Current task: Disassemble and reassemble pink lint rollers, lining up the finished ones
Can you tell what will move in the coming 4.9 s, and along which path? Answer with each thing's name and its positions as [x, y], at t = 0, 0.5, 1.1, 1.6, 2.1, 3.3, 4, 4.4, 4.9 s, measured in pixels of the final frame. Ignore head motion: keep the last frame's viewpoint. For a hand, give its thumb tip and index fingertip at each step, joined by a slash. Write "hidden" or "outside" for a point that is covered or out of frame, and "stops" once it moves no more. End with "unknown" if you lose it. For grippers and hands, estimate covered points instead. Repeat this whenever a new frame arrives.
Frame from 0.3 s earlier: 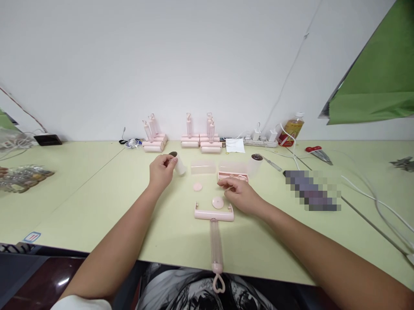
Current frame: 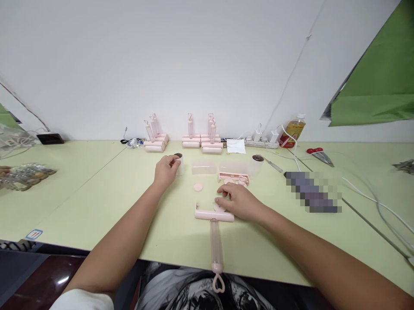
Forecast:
pink lint roller handle frame: [215, 240] [215, 240] [226, 239] stops
round pink end cap: [219, 206] hidden hidden hidden hidden hidden [211, 183] stops
left hand: [178, 161]/[179, 159] [200, 176]/[201, 174] [224, 207]/[221, 202] [219, 205]/[218, 199] [215, 187]/[218, 189] [223, 177]/[217, 166] [212, 167]/[214, 165] [214, 168]/[211, 162] [231, 215]/[217, 215]
right hand: [218, 198]/[218, 196] [220, 202]/[221, 204] [230, 196]/[223, 193] [228, 194]/[219, 189] stops

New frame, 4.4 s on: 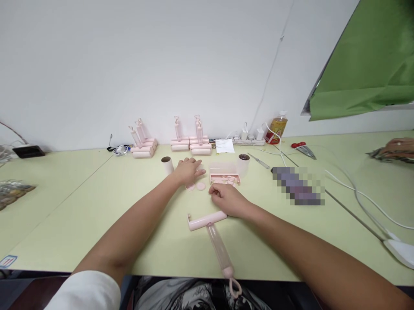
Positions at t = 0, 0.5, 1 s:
pink lint roller handle frame: [217, 244] [218, 243] [204, 202]
left hand: [203, 171]/[201, 164] [221, 217]/[208, 219] [199, 187]/[187, 194]
right hand: [216, 197]/[211, 197] [215, 195]/[210, 198] [207, 192]/[210, 199]

